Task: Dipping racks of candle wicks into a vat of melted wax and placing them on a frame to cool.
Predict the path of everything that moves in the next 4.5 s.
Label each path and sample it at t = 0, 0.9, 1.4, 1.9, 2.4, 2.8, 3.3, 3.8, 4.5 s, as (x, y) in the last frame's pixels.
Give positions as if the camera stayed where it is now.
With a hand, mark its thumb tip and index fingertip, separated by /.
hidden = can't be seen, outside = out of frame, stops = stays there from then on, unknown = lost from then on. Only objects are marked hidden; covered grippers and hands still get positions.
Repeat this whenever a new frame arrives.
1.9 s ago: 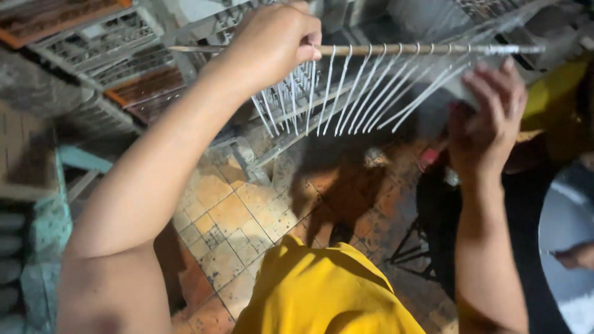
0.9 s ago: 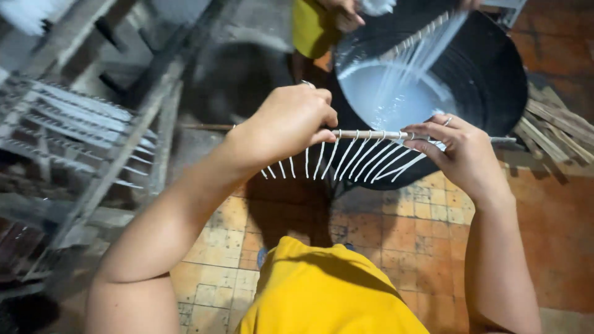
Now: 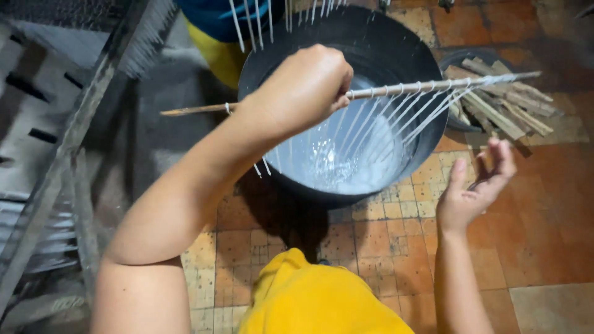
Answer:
wooden rod with hanging white candle wicks: (353, 95) (333, 77) (325, 134) (327, 141) (329, 128) (349, 77) (398, 28) (396, 15) (398, 27)
left hand: (345, 101)/(339, 104) (327, 80)/(322, 80) (315, 138)/(316, 137) (314, 147)/(317, 146) (318, 130)/(316, 131) (337, 80)/(333, 81) (368, 39)/(370, 31) (389, 20)/(377, 19) (396, 30)/(384, 31)
right hand: (462, 158)/(499, 144) (390, 142)/(390, 131) (382, 139)/(380, 129) (379, 138)/(379, 130) (386, 138)/(387, 127) (422, 77)/(424, 64) (443, 21)/(443, 12) outside (418, 94)/(415, 67)

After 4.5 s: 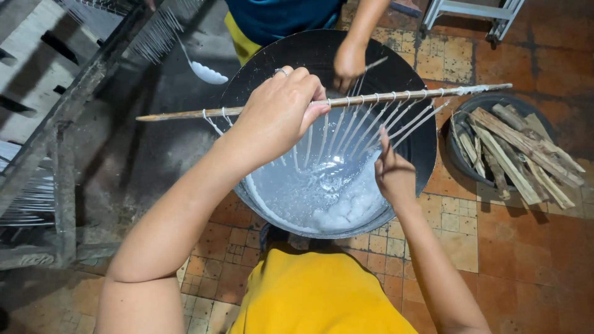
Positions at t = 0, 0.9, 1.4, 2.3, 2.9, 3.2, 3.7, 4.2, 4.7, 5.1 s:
wooden rod with hanging white candle wicks: (329, 103) (328, 106) (329, 104) (326, 112) (323, 112) (323, 115) (328, 126) (329, 118) (331, 120) (327, 122)
left hand: (325, 107)/(315, 104) (324, 110)/(313, 109) (322, 109)/(313, 105) (319, 118)/(310, 112) (314, 119)/(307, 112) (314, 124)/(306, 117) (320, 133)/(312, 126) (320, 125)/(313, 120) (316, 125)/(307, 123) (317, 127)/(309, 124)
right hand: (381, 158)/(383, 129) (370, 171)/(372, 149) (369, 173)/(371, 148) (368, 168)/(376, 140) (402, 150)/(397, 150) (363, 163)/(368, 152) (366, 165)/(368, 158) (349, 219)/(368, 230) (455, 119)/(457, 104) (403, 138)/(400, 115)

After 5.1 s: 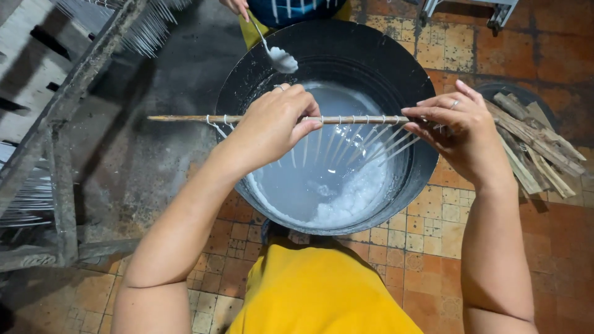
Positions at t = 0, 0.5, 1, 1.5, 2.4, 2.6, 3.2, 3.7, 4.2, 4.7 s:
wooden rod with hanging white candle wicks: (330, 120) (321, 124) (324, 134) (323, 140) (314, 147) (310, 148) (308, 151) (306, 150) (304, 156) (315, 153)
left hand: (320, 125)/(312, 122) (314, 129)/(307, 127) (316, 138)/(313, 135) (316, 145)/(320, 143) (307, 150)/(306, 147) (306, 150)/(304, 147) (303, 154)/(301, 151) (297, 152)/(296, 151) (300, 157)/(299, 155) (309, 156)/(307, 155)
right hand: (409, 134)/(405, 111) (467, 134)/(478, 120) (444, 137)/(451, 120) (453, 141)/(448, 130) (427, 153)/(427, 143) (428, 153)/(426, 148) (436, 141)/(422, 142) (424, 165)/(415, 153) (410, 165)/(407, 165) (423, 161)/(416, 149)

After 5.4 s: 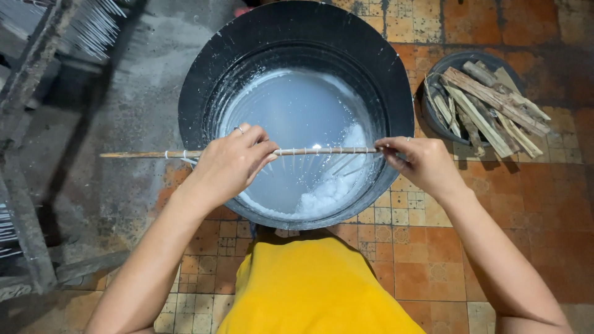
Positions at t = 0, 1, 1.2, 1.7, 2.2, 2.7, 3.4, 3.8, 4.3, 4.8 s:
wooden rod with hanging white candle wicks: (277, 152) (277, 148) (279, 147) (280, 146) (278, 142) (280, 142) (275, 141) stops
left hand: (274, 156)/(273, 154) (272, 151)/(270, 148) (271, 150)/(270, 147) (271, 150)/(270, 147) (272, 147)/(271, 144) (275, 147)/(274, 144) (269, 146)/(269, 143) (265, 144)/(264, 140) stops
right hand: (387, 154)/(378, 146) (389, 147)/(386, 148) (391, 152)/(387, 151) (382, 160)/(376, 158) (430, 133)/(442, 138) (379, 137)/(376, 138) (383, 137)/(383, 143) (392, 133)/(426, 120) (392, 131)/(390, 130) (387, 139)/(380, 136)

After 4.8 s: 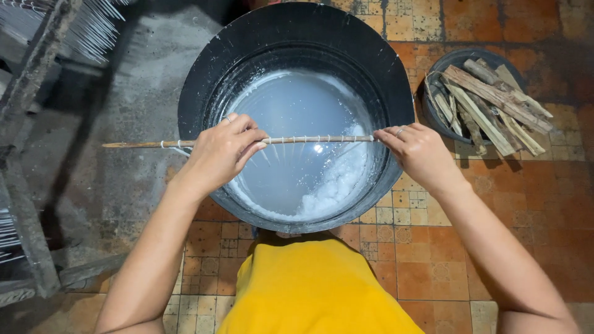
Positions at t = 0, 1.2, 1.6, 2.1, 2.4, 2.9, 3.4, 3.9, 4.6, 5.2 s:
wooden rod with hanging white candle wicks: (271, 140) (272, 137) (274, 139) (274, 136) (274, 131) (271, 102) (270, 85) (271, 91) (273, 98) (273, 103)
left hand: (265, 145)/(263, 142) (259, 142)/(262, 133) (264, 145)/(265, 136) (265, 139)/(264, 138) (266, 133)/(263, 132) (263, 109)/(261, 102) (272, 95)/(262, 78) (273, 105)/(267, 80) (251, 112)/(243, 100) (264, 118)/(252, 105)
right hand: (387, 139)/(380, 136) (398, 136)/(397, 127) (396, 130)/(401, 127) (387, 134)/(382, 131) (379, 133)/(375, 116) (393, 102)/(384, 86) (400, 77)/(388, 70) (391, 84)/(378, 70) (388, 84)/(376, 74) (381, 92)/(368, 79)

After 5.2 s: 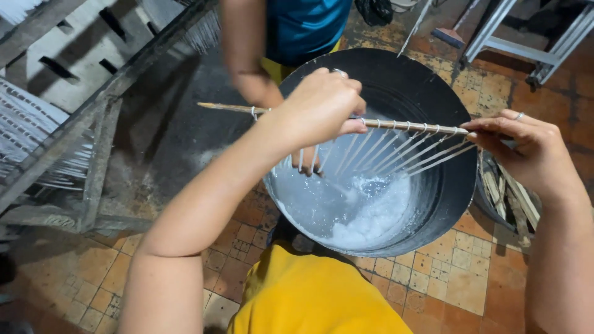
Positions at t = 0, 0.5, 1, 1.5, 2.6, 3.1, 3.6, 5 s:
wooden rod with hanging white candle wicks: (373, 122) (377, 127) (384, 125) (398, 121) (372, 174) (360, 176) (340, 128) (344, 143)
left hand: (363, 133)/(355, 119) (354, 137)/(346, 131) (363, 129)/(360, 120) (374, 128)/(372, 120) (357, 177)/(354, 172) (347, 177)/(344, 175) (331, 132)/(329, 129) (333, 149)/(331, 148)
right hand: (474, 140)/(466, 127) (481, 146)/(486, 120) (445, 194)/(442, 202) (421, 203)/(425, 219) (440, 220)/(429, 229) (464, 215)/(446, 222) (419, 207)/(410, 217) (389, 217)/(382, 223)

